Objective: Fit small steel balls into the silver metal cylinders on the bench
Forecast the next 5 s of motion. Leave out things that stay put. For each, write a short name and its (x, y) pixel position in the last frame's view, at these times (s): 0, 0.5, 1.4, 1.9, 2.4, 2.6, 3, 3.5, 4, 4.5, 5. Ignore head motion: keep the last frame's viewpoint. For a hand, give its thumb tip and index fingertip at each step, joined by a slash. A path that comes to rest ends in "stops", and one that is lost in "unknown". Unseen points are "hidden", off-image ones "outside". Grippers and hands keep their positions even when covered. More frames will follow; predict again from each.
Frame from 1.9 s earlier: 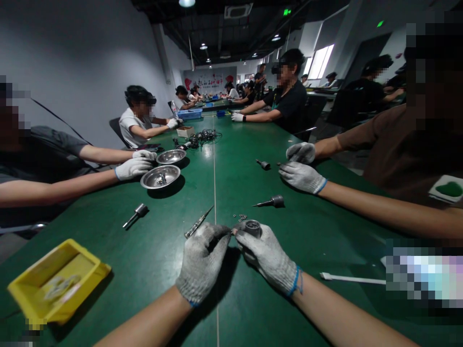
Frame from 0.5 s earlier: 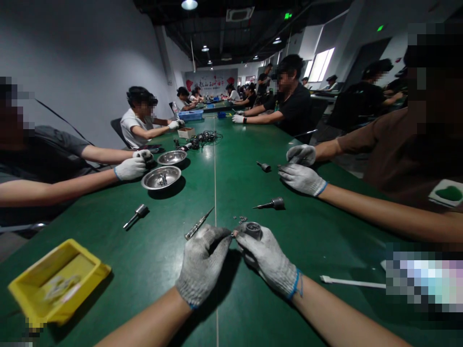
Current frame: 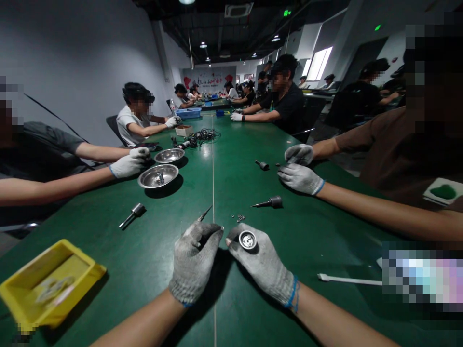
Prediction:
silver metal cylinder with pointed shaft: (247, 240) (245, 240) (242, 244) (240, 245) (240, 244) (241, 245) (238, 242) (241, 240) (241, 240) stops
small steel ball: (222, 228) (234, 237) hidden hidden hidden hidden hidden hidden hidden hidden hidden
left hand: (216, 231)/(221, 234) (228, 240)/(233, 242) (235, 243)/(243, 248) (232, 244)/(241, 250) (231, 242)/(239, 245) (231, 243)/(239, 246) (230, 243)/(239, 245) (228, 240)/(238, 238) (241, 258)/(245, 242) (239, 265)/(243, 245) (237, 261)/(242, 249)
right hand: (227, 240)/(229, 242) (228, 245)/(226, 237) (228, 246)/(222, 243) (228, 246)/(222, 241) (230, 247)/(222, 239) (229, 247)/(222, 240) (226, 246)/(221, 243) (226, 243)/(222, 238) (228, 249)/(221, 239) (229, 251)/(221, 238) (226, 256)/(220, 244)

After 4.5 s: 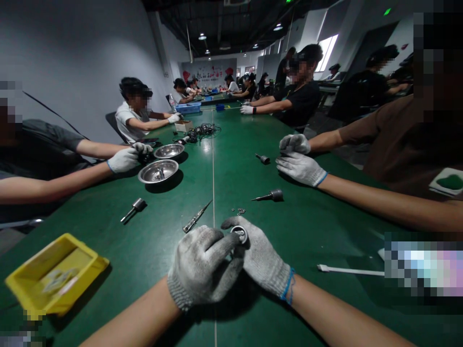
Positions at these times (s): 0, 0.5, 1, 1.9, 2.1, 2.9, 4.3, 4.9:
silver metal cylinder with pointed shaft: (239, 235) (238, 236) (237, 238) (226, 230) (188, 201) hidden (151, 209) (151, 209)
silver metal cylinder with pointed shaft: (276, 196) (276, 196) (276, 196) (276, 196) (276, 196) (276, 196) (276, 196) (265, 199)
left hand: (238, 256)/(241, 237) (236, 253)/(241, 242) (232, 252)/(238, 241) (229, 235)/(230, 228) (197, 204)/(192, 198) (154, 205)/(150, 200) (266, 200)/(262, 194) (260, 202)/(256, 205)
right hand: (229, 244)/(221, 231) (226, 249)/(219, 237) (226, 248)/(218, 240) (223, 251)/(223, 205) (223, 243)/(220, 213) (226, 237)/(219, 231) (278, 213)/(272, 211) (272, 207)/(273, 199)

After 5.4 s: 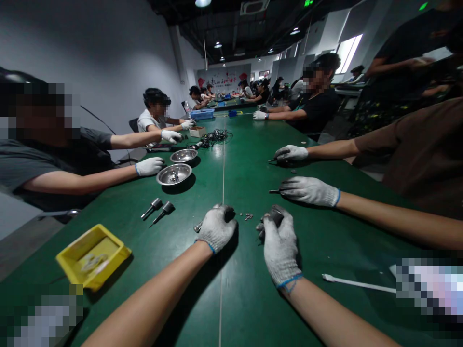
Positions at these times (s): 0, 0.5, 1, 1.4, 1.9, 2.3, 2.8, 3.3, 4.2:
silver metal cylinder with pointed shaft: (273, 217) (264, 221) (254, 226) (254, 225) (255, 227) (258, 225) (257, 226) (252, 237) (256, 247)
left hand: (234, 221)/(235, 213) (239, 215)/(242, 215) (239, 226)/(241, 234) (234, 224)/(239, 226) (234, 224)/(239, 226) (234, 225)/(241, 226) (236, 226)/(241, 229) (240, 225)/(246, 229) (254, 247)/(260, 255)

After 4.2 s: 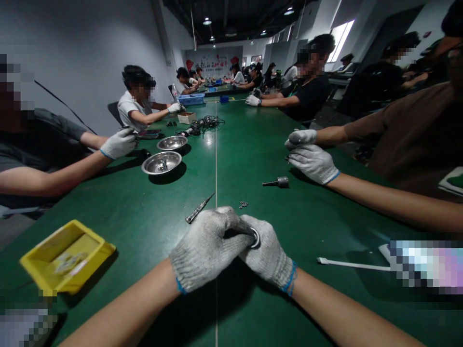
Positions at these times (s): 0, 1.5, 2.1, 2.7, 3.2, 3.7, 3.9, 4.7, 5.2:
silver metal cylinder with pointed shaft: (253, 237) (264, 218) (257, 217) (258, 215) (259, 215) (260, 214) (260, 214) (255, 221) (251, 222)
small steel ball: hidden hidden hidden (240, 211) (240, 212) (241, 212) (241, 212) (231, 202) hidden
left hand: (250, 236)/(257, 244) (238, 205)/(238, 206) (227, 207)/(231, 208) (234, 213)/(239, 212) (233, 213)/(240, 211) (233, 213)/(240, 213) (234, 213)/(240, 213) (225, 204)/(229, 205) (242, 218)/(250, 219)
right hand: (226, 238)/(230, 242) (244, 204)/(248, 212) (239, 209)/(237, 210) (237, 212)/(236, 215) (238, 213)/(236, 216) (238, 213)/(237, 215) (239, 213)/(238, 215) (235, 215)/(236, 218) (234, 222)/(230, 217)

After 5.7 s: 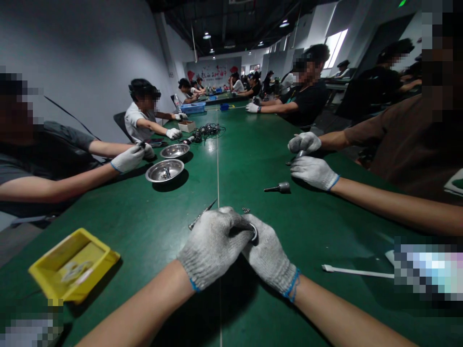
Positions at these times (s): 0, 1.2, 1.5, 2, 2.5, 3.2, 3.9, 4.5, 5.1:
silver metal cylinder with pointed shaft: (252, 232) (253, 229) (253, 227) (251, 228) (252, 229) (276, 218) (271, 218) (273, 215) (257, 221)
left hand: (245, 231)/(253, 236) (254, 241)/(250, 241) (257, 245)/(259, 240) (254, 244)/(259, 238) (245, 240)/(259, 237) (234, 223)/(237, 211) (238, 214)/(239, 213) (242, 212)/(243, 212) (233, 219)/(237, 220)
right hand: (234, 233)/(229, 227) (237, 228)/(229, 225) (240, 228)/(232, 226) (238, 230)/(232, 227) (238, 230)/(232, 225) (259, 214)/(258, 213) (254, 214)/(254, 214) (257, 212)/(258, 212) (240, 217)/(239, 220)

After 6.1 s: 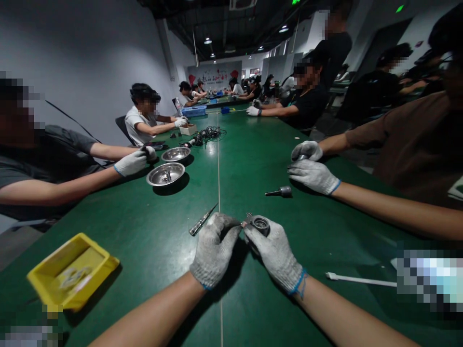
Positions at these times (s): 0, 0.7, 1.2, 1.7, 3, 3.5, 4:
silver metal cylinder with pointed shaft: (260, 226) (256, 232) (255, 238) (254, 241) (252, 230) (252, 230) (248, 233)
left hand: (235, 226)/(240, 231) (236, 222)/(242, 225) (248, 237)/(257, 240) (246, 240)/(256, 243) (248, 243)/(247, 243) (250, 241)/(256, 239) (247, 242)/(251, 227)
right hand: (242, 224)/(244, 233) (241, 231)/(240, 229) (237, 241)/(231, 235) (237, 243)/(231, 238) (241, 229)/(241, 220) (238, 231)/(239, 222) (234, 236)/(235, 222)

